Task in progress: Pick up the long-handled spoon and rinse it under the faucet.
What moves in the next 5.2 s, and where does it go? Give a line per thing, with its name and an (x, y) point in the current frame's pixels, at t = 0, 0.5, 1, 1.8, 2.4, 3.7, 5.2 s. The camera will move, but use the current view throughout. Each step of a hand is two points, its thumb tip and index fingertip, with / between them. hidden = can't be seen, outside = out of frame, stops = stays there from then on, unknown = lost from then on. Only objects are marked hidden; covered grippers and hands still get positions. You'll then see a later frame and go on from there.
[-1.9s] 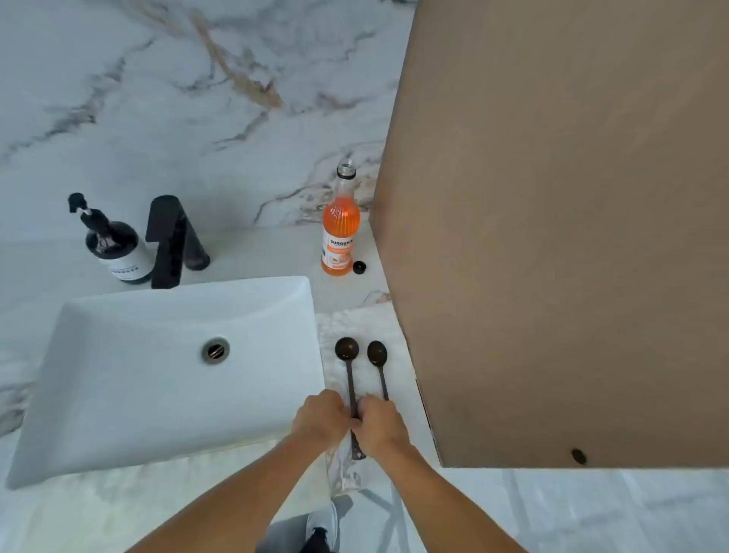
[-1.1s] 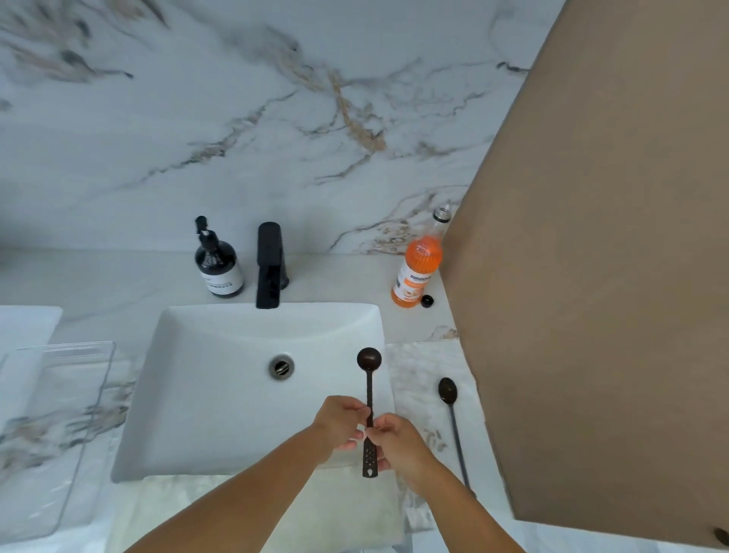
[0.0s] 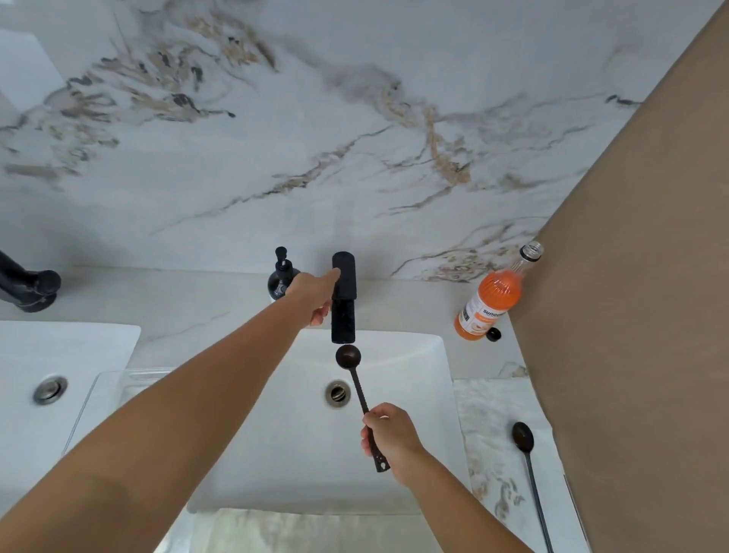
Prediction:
dark brown round-bowled spoon with wide patterned handle: (363, 405) (367, 403) (366, 400) (365, 400) (381, 374) (358, 410) (341, 405)
left hand: (338, 274)/(333, 295) (352, 279)/(354, 299) (327, 263)/(346, 288) (344, 362)/(356, 350) (346, 355)/(349, 367) (353, 369)/(367, 355) (351, 356)/(359, 358)
right hand: (372, 423)/(369, 425) (376, 411)/(375, 418) (374, 407)/(373, 415) (372, 409)/(371, 419) (394, 374)/(399, 385) (352, 424)/(357, 429) (336, 416)/(328, 424)

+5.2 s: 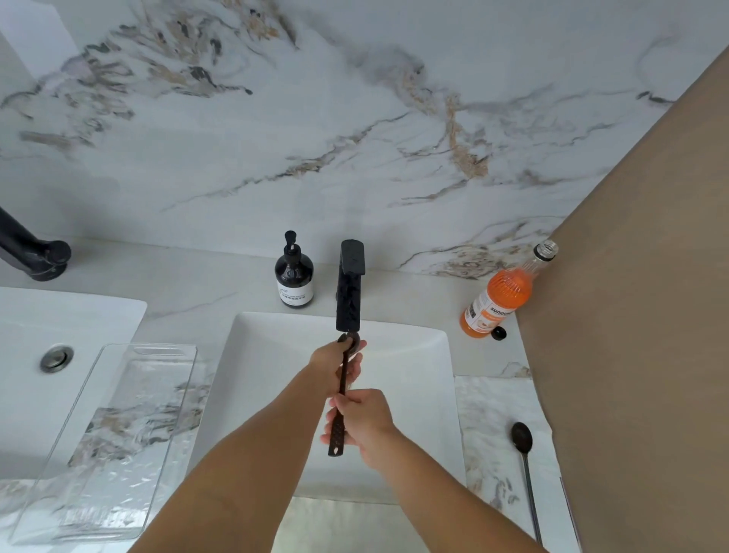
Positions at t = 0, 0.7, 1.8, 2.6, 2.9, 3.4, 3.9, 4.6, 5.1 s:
dark brown round-bowled spoon with wide patterned handle: (342, 392) (371, 385) (371, 378) (370, 376) (373, 367) (368, 380) (367, 385) (350, 434) (375, 426)
left hand: (354, 344)/(362, 348) (344, 342)/(353, 340) (348, 339)/(357, 328) (352, 337)/(362, 327) (360, 329)/(371, 335) (339, 262)/(341, 274) (350, 283)/(342, 290) (314, 357)/(344, 377) (309, 362)/(338, 378)
right hand: (336, 403)/(328, 410) (378, 397)/(368, 407) (374, 384)/(365, 398) (380, 382)/(362, 384) (378, 380)/(364, 383) (371, 388)/(356, 394) (369, 395)/(356, 402) (356, 446)/(343, 459) (385, 432)/(380, 427)

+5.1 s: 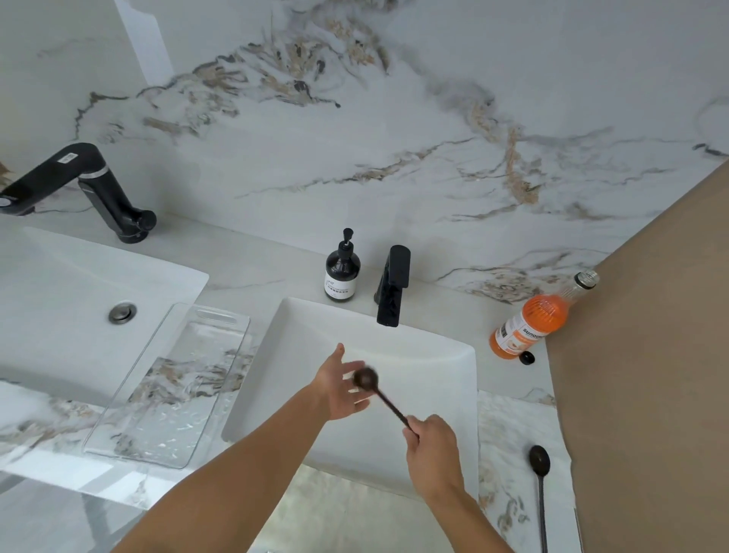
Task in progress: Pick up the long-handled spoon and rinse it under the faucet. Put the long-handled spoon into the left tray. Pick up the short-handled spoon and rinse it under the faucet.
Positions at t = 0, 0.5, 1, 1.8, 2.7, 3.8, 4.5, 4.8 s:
dark brown round-bowled spoon with wide patterned handle: (400, 416) (384, 405) (283, 370) (187, 380) (181, 380) hidden hidden hidden
dark oval-bowled spoon with thin round-tipped handle: (542, 512) (542, 512) (542, 512) hidden hidden (575, 538) (564, 522) (543, 490)
left hand: (346, 347)/(370, 368) (358, 378)/(371, 391) (283, 357)/(285, 354) (187, 364)/(199, 361) (176, 368)/(174, 366) (536, 501)/(531, 512) (538, 507)/(532, 497) (518, 475)/(513, 467)
right hand: (409, 423)/(404, 418) (384, 421)/(381, 436) (273, 387)/(278, 400) (189, 383)/(186, 384) (196, 382)/(187, 380) (564, 549)/(554, 546) (543, 543)/(538, 542) (517, 510)/(519, 513)

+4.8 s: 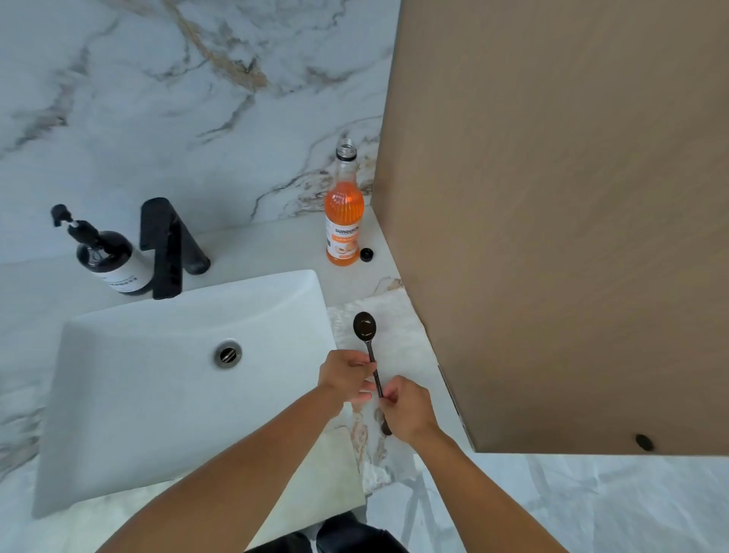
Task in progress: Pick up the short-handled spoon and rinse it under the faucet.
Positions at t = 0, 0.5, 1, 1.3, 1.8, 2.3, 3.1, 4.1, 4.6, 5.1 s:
dark oval-bowled spoon with thin round-tipped handle: (376, 375) (241, 379) (197, 384) (190, 375) (189, 368) (181, 359) (182, 352) (185, 348) (213, 291) (173, 355)
left hand: (376, 368)/(371, 363) (260, 364)/(259, 363) (118, 273)/(145, 291) (156, 236)/(174, 254) (153, 219)/(166, 229) (168, 328)/(177, 330) (195, 307)/(206, 312) (188, 305)/(198, 323) (203, 335)/(210, 331) (199, 305)/(202, 300)
right hand: (385, 397)/(385, 400) (265, 399)/(263, 408) (233, 404)/(230, 410) (228, 398)/(226, 403) (228, 392)/(225, 396) (220, 384)/(219, 387) (228, 375)/(226, 380) (231, 367)/(228, 373) (260, 280)/(258, 284) (208, 389)/(207, 401)

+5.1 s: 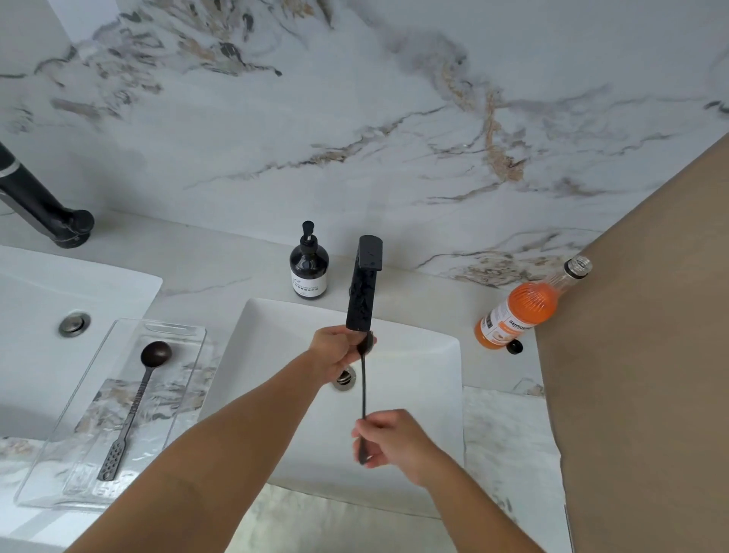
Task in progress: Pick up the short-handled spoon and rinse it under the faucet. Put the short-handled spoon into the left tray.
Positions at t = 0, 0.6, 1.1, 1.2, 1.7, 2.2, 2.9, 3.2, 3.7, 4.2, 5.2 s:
dark oval-bowled spoon with thin round-tipped handle: (363, 397) (408, 335) (400, 368) (398, 369) (401, 378) (378, 417) (356, 405) (364, 382) (371, 394) (359, 393) (136, 409)
left hand: (364, 339)/(369, 336) (367, 361)/(370, 357) (355, 337)/(363, 334) (341, 321)/(348, 320) (376, 273)/(373, 277) (357, 364)/(365, 380) (386, 374)/(397, 367) (374, 347)/(380, 344) (376, 391)/(383, 385) (374, 397)/(364, 399) (149, 391)/(151, 389)
right hand: (359, 429)/(356, 440) (431, 315)/(440, 323) (418, 378)/(412, 391) (417, 378)/(411, 390) (421, 387)/(413, 398) (393, 439)/(383, 451) (355, 413)/(352, 418) (353, 400)/(370, 403) (356, 413)/(365, 436) (347, 410)/(347, 436) (111, 419)/(117, 443)

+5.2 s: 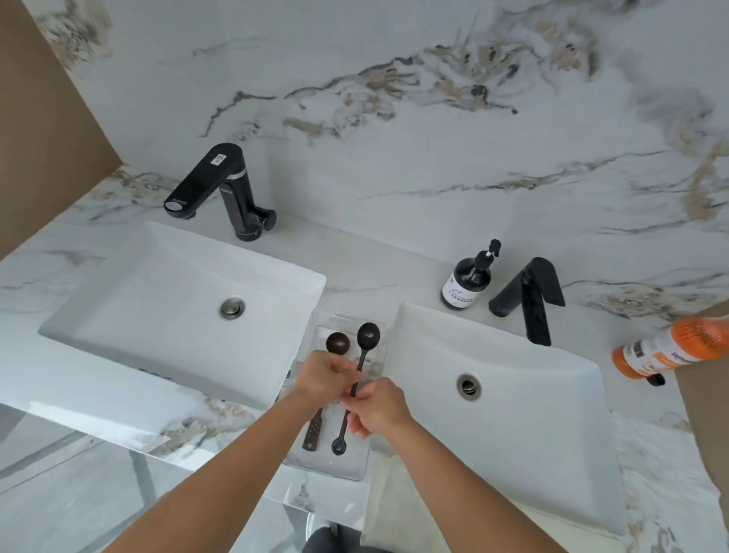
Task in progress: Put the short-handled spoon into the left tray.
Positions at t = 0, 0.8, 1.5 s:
left hand: (360, 376)/(357, 374) (344, 388)/(354, 394) (338, 389)/(341, 397)
right hand: (337, 396)/(349, 417) (366, 385)/(355, 391) (361, 398)/(355, 397)

